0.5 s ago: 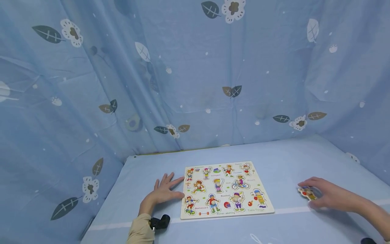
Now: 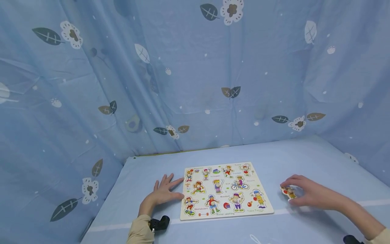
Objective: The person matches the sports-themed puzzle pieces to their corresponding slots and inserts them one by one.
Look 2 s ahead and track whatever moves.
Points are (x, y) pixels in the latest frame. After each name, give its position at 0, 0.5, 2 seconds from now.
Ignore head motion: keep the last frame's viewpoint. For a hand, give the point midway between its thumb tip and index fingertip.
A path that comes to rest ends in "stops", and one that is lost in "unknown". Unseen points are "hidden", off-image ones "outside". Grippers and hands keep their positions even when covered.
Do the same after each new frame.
table tennis player puzzle piece: (289, 192) (270, 192) hidden
right hand: (283, 197) (263, 198) unknown

